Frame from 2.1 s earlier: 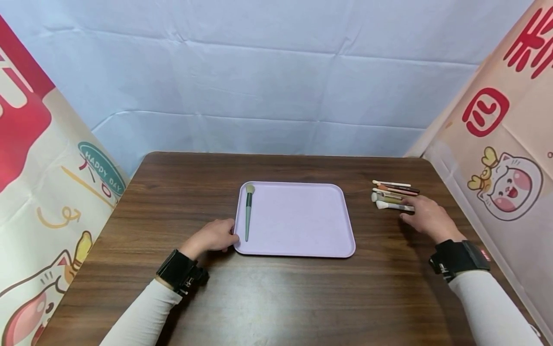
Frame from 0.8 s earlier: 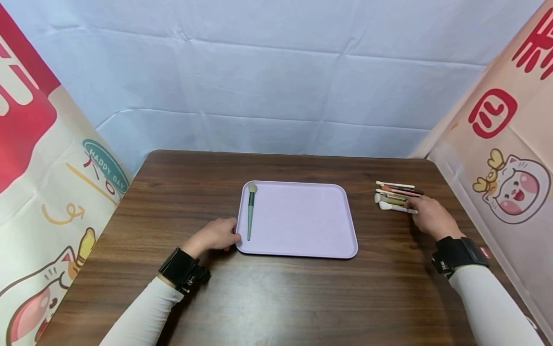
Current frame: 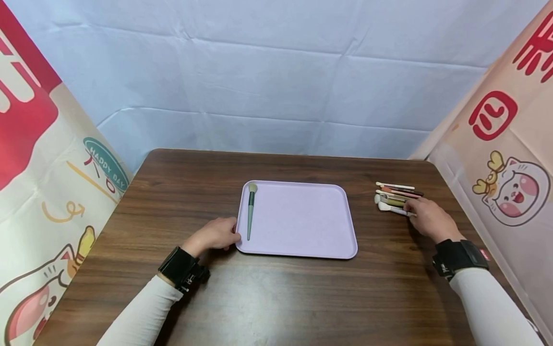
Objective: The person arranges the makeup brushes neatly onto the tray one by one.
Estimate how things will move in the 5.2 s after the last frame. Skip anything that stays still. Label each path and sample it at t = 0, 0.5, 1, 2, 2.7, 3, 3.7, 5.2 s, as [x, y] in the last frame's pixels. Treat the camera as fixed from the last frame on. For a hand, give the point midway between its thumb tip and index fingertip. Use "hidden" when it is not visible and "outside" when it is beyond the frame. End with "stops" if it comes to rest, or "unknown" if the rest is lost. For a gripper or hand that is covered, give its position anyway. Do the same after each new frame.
short white makeup brush: [397, 210] [395, 210] [390, 210] [376, 206] [366, 204] [360, 203] [346, 202] [311, 204]
right hand: [414, 214] [412, 214] [407, 215] [391, 211] [382, 210] [375, 209] [360, 207] [324, 211]

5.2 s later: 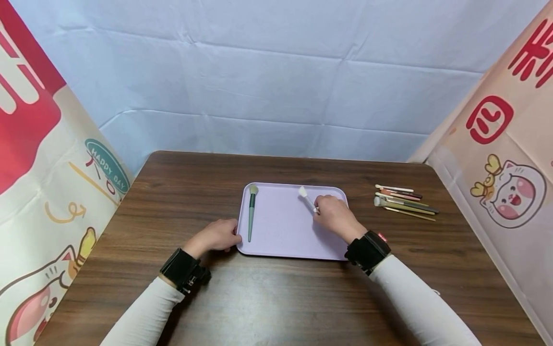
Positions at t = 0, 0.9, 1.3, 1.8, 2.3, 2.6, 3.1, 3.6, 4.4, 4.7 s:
short white makeup brush: [311, 206] [291, 206] [284, 207] [275, 210] [268, 211] [266, 211] stops
right hand: [324, 213] [305, 216] [296, 217] [287, 219] [278, 220] [275, 220] [271, 221] stops

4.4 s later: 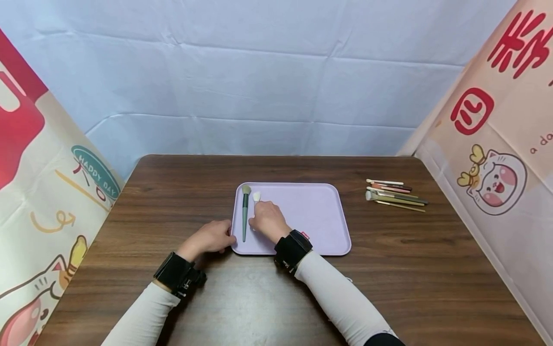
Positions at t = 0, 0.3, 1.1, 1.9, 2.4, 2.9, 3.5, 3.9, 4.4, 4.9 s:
right hand: [262, 221] [261, 221] [265, 218] [282, 215] [293, 211] [303, 210] [319, 207] [330, 206] [345, 205] [359, 207]

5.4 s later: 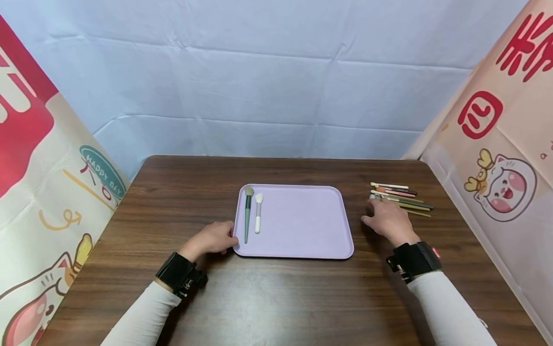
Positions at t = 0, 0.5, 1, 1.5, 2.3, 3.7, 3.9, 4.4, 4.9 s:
right hand: [372, 209] [378, 208] [385, 208] [393, 209] [400, 211] [410, 213] [410, 213] [411, 215] [414, 215]

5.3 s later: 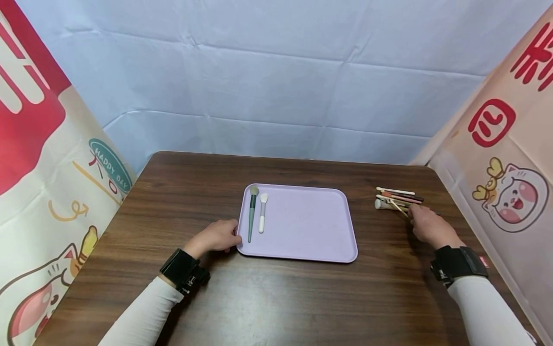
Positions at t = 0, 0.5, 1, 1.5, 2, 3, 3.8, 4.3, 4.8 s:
thin gold makeup brush: [410, 218] [404, 219] [398, 218] [388, 217] [378, 216] [353, 214] [330, 214] [317, 215] [305, 214]
right hand: [419, 222] [413, 221] [405, 220] [394, 217] [385, 216] [360, 212] [336, 212] [324, 215] [315, 217]

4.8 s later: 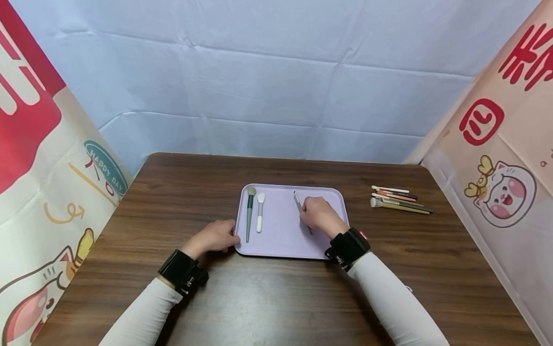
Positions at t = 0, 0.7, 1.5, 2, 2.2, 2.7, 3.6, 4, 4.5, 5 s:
thin gold makeup brush: [302, 213] [290, 212] [279, 213] [274, 214] [273, 214] stops
right hand: [312, 216] [299, 218] [288, 217] [284, 217] [282, 218] [279, 219] [278, 220] [277, 220] [279, 219] [283, 213]

